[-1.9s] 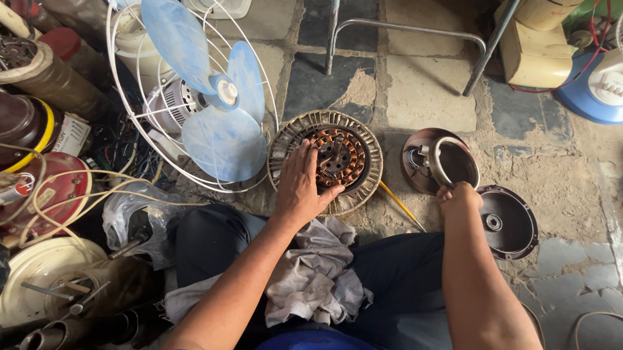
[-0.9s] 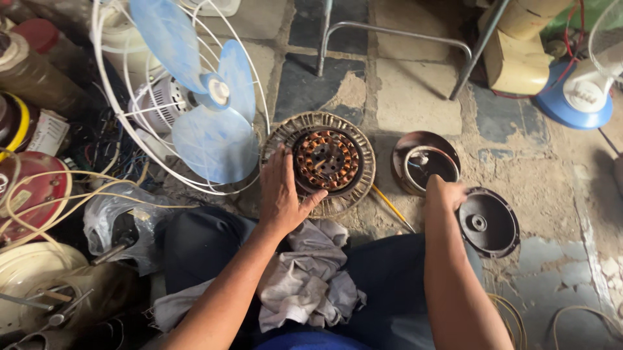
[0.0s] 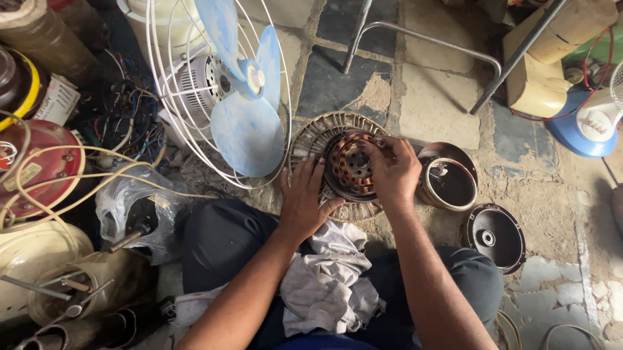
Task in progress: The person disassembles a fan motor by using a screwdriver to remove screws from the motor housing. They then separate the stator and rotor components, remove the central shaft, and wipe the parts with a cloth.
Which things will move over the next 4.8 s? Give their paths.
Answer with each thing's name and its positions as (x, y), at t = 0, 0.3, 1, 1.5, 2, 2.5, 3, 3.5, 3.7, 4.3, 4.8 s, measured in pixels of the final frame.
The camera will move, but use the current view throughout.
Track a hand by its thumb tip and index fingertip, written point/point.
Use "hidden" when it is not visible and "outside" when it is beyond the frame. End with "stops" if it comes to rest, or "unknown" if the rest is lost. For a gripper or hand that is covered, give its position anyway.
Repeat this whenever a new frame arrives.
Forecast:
copper-wound stator in dark round housing: (357, 165) (357, 166) (359, 165) (358, 164) (370, 173) (387, 172) (395, 161) (396, 167) (398, 169) (453, 204) (446, 208)
left hand: (341, 198)/(318, 161) (344, 200)/(319, 160) (346, 201)/(320, 160) (345, 200)/(319, 160) (358, 212)/(331, 162) (385, 237)/(376, 133) (378, 114)/(384, 158) (314, 156)/(320, 175) (314, 155)/(321, 171) (426, 229)/(430, 200) (447, 249)/(446, 193)
right hand: (369, 145)/(381, 141) (368, 146)/(382, 142) (370, 147)/(383, 139) (358, 143)/(377, 130) (398, 140)/(383, 137) (428, 147)/(408, 138) (443, 137)/(418, 127) (443, 141)/(420, 130) (448, 141)/(422, 128) (469, 195)/(446, 168) (443, 200)/(421, 176)

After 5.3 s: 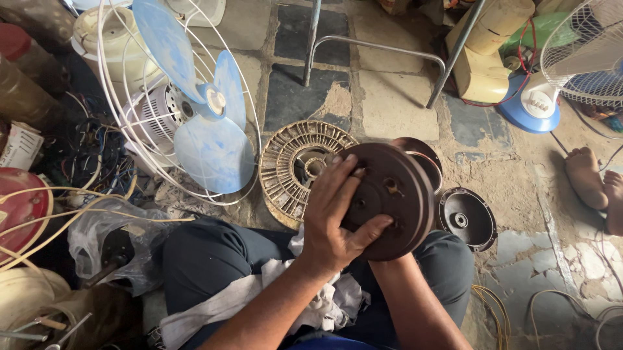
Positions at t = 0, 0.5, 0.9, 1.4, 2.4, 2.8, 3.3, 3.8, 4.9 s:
copper-wound stator in dark round housing: (378, 201) (326, 185) (314, 177) (322, 172) (322, 172) (322, 172) (313, 171) (313, 168) (319, 172)
light grey cloth rag: (307, 297) (307, 297) (307, 297) (310, 290) (327, 269) (318, 268) (330, 198) (332, 190) (350, 199)
left hand: (390, 223)/(357, 171) (283, 170)/(313, 164) (294, 177)/(288, 174) (304, 307)/(293, 275) (301, 228)/(322, 235) (281, 219)/(293, 213) (311, 201)/(304, 139) (313, 189)/(297, 151) (322, 204)/(301, 158)
right hand: (393, 186)/(363, 164) (345, 153)/(330, 153) (321, 149)/(316, 147) (439, 176)/(388, 153) (315, 243)/(318, 231) (349, 234)/(344, 243) (320, 179)/(330, 150) (332, 174)/(336, 159) (352, 177)/(371, 147)

